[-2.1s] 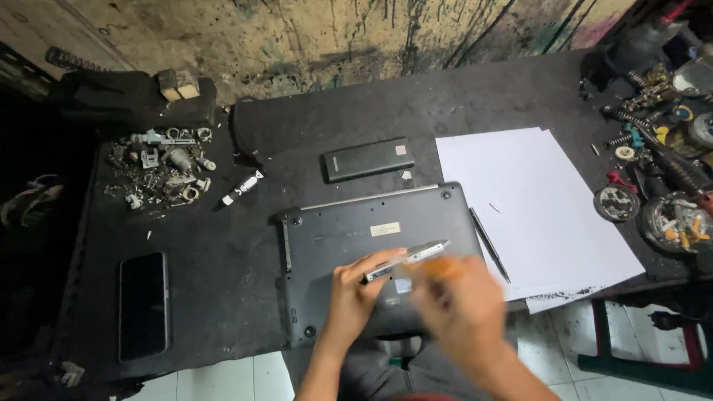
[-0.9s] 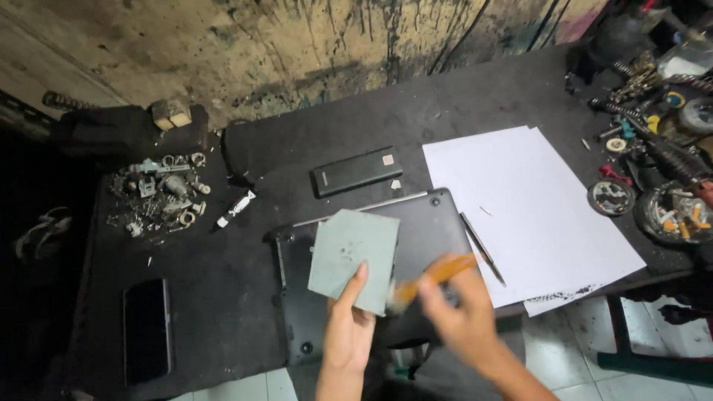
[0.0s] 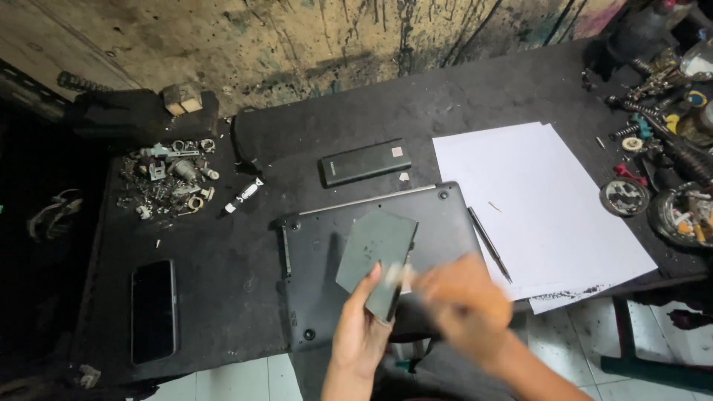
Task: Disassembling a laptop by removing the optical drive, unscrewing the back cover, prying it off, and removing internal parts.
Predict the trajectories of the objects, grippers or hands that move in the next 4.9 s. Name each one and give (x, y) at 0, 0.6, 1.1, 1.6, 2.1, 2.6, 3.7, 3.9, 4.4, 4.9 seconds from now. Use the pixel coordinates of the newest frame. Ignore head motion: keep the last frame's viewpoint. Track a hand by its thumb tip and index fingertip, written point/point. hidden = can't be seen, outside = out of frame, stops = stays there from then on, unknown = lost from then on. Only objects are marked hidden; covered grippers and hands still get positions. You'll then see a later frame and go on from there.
silver optical drive: (378, 263) (382, 271) (382, 280) (390, 306) (372, 291) (368, 283) (396, 264) (390, 261) (427, 275) (432, 285)
small orange brush: (451, 285) (443, 235) (369, 307) (384, 260) (396, 336) (429, 295) (452, 244) (441, 266) (493, 228) (504, 225)
left hand: (375, 269)/(385, 255) (350, 268)/(378, 248) (321, 263)/(371, 235) (309, 279)/(384, 245) (286, 280)/(360, 246) (302, 269)/(356, 247) (390, 278)/(386, 256) (387, 276)/(383, 255) (413, 290)/(437, 286) (438, 339)/(410, 281)
right hand: (427, 293)/(426, 295) (433, 233)/(431, 235) (369, 287)/(357, 286) (379, 259)/(374, 255) (393, 334)/(387, 338) (422, 301)/(419, 303) (432, 255)/(435, 259) (423, 279)/(425, 281) (508, 225)/(487, 225) (508, 215)/(499, 226)

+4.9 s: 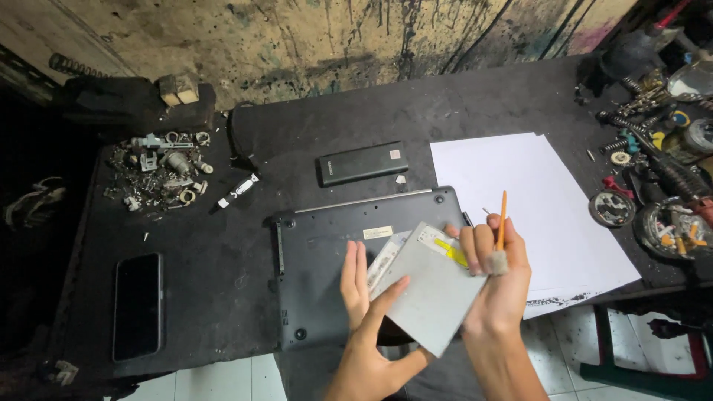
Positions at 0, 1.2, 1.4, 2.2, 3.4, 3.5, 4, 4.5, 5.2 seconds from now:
silver optical drive: (429, 287) (387, 269) (381, 265) (409, 280) (402, 277) (404, 279) (392, 280) stops
small orange brush: (501, 231) (433, 240) (414, 293) (470, 286) (507, 225) stops
thin black screwdriver: (468, 221) (468, 221) (468, 221) (468, 221) (495, 221) (505, 220) (418, 161) (413, 158) (416, 166)
left hand: (433, 341)/(408, 282) (320, 281)/(348, 240) (311, 281)/(338, 240) (384, 310)/(369, 257) (386, 280)/(390, 273) stops
right hand: (504, 222)/(495, 232) (424, 261)/(425, 266) (421, 292)/(410, 293) (455, 297)/(438, 282) (497, 250)/(508, 254) (504, 251)/(508, 259) (447, 248)/(441, 257) (441, 251)/(437, 256) (441, 252)/(437, 257)

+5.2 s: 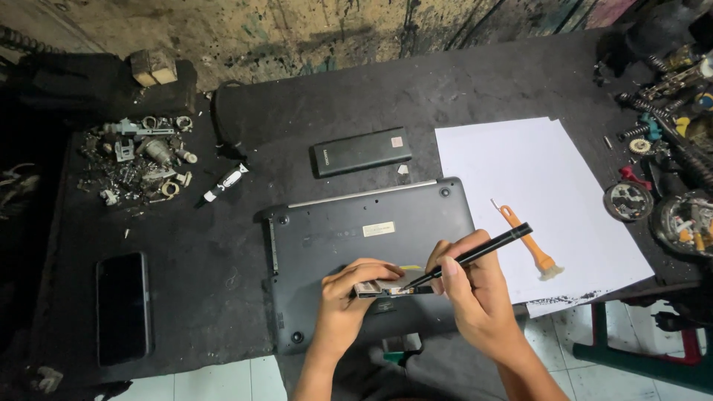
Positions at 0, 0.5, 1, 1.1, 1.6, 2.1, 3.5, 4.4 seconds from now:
silver optical drive: (394, 286) (393, 286) (393, 287) (392, 285) (391, 286) (392, 288) (368, 227) (361, 136)
left hand: (389, 282)/(394, 278) (387, 281)/(394, 278) (387, 283)/(394, 279) (388, 284)/(395, 279) (386, 281)/(394, 278) (388, 284)/(394, 279) (375, 241)/(379, 224) (379, 163)/(391, 157)
right hand: (449, 261)/(445, 266) (448, 259)/(444, 264) (446, 259)/(442, 264) (446, 260)/(442, 265) (444, 261)/(440, 265) (446, 261)/(440, 265) (466, 256)/(448, 244) (451, 257)/(435, 247)

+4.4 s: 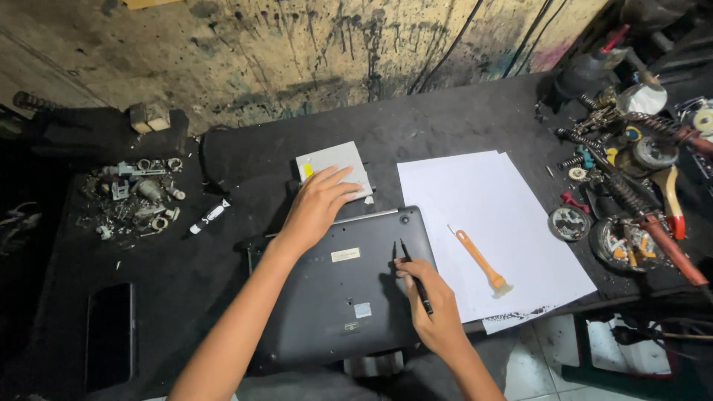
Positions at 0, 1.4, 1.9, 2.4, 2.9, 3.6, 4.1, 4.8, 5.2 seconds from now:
thin black screwdriver: (417, 278) (413, 282) (426, 290) (467, 206) (452, 199) (450, 194) (446, 194) (449, 194) (450, 197)
left hand: (348, 197)/(360, 191) (323, 289)/(321, 265) (313, 287)/(318, 269) (308, 287)/(317, 272) stops
right hand: (409, 279)/(396, 271) (406, 284)/(394, 272) (418, 286)/(404, 273) (463, 202)/(461, 198) (443, 197)/(486, 181) (438, 196)/(482, 173) stops

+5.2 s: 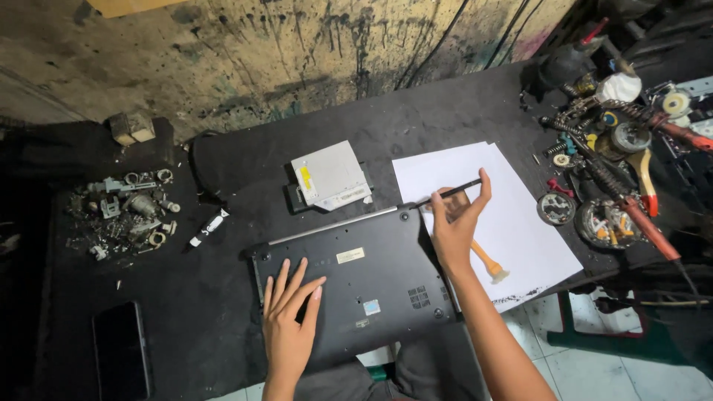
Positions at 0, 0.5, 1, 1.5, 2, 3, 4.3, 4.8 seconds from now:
thin black screwdriver: (448, 194) (447, 193) (376, 198) (365, 210) (366, 209) (363, 210) (278, 244) (297, 254)
left hand: (318, 291)/(327, 278) (318, 290)/(327, 277) (316, 289)/(327, 277) (316, 288)/(327, 277) (315, 289)/(326, 277) (306, 317)/(285, 264) (333, 300)/(309, 262) (334, 302)/(307, 262)
right hand: (437, 194)/(481, 169) (433, 195)/(480, 170) (360, 207)/(392, 168) (353, 221)/(375, 186) (356, 218)/(375, 187) (358, 220)/(371, 190) (286, 250)/(268, 232) (282, 251)/(282, 239)

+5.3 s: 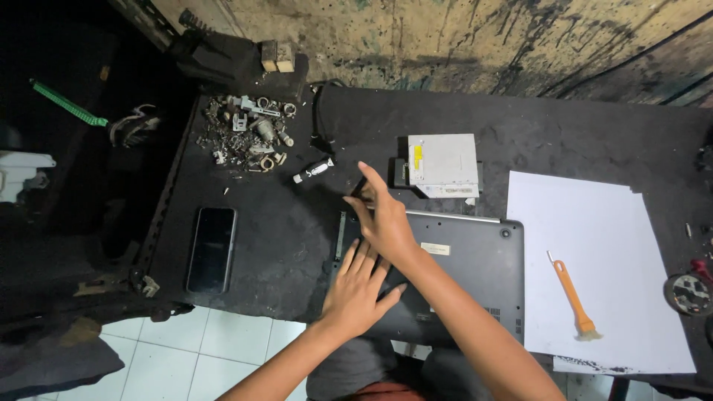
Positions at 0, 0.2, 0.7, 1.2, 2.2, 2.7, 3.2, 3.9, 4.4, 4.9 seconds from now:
thin black screwdriver: (359, 188) (359, 193) hidden hidden (455, 300) (448, 302) (437, 300) (509, 315) (574, 328) (559, 317)
left hand: (403, 287)/(392, 250) (404, 286)/(393, 248) (403, 286)/(394, 254) (403, 287)/(394, 252) (399, 281)/(401, 249) (401, 281)/(405, 255) stops
right hand: (350, 204)/(362, 166) (350, 207)/(358, 172) (344, 212)/(340, 186) (343, 215)/(337, 189) (444, 304)/(472, 291) (432, 306)/(429, 293) (432, 304)/(438, 291) (448, 308)/(437, 301) (551, 325)/(615, 338) (535, 311)/(589, 315)

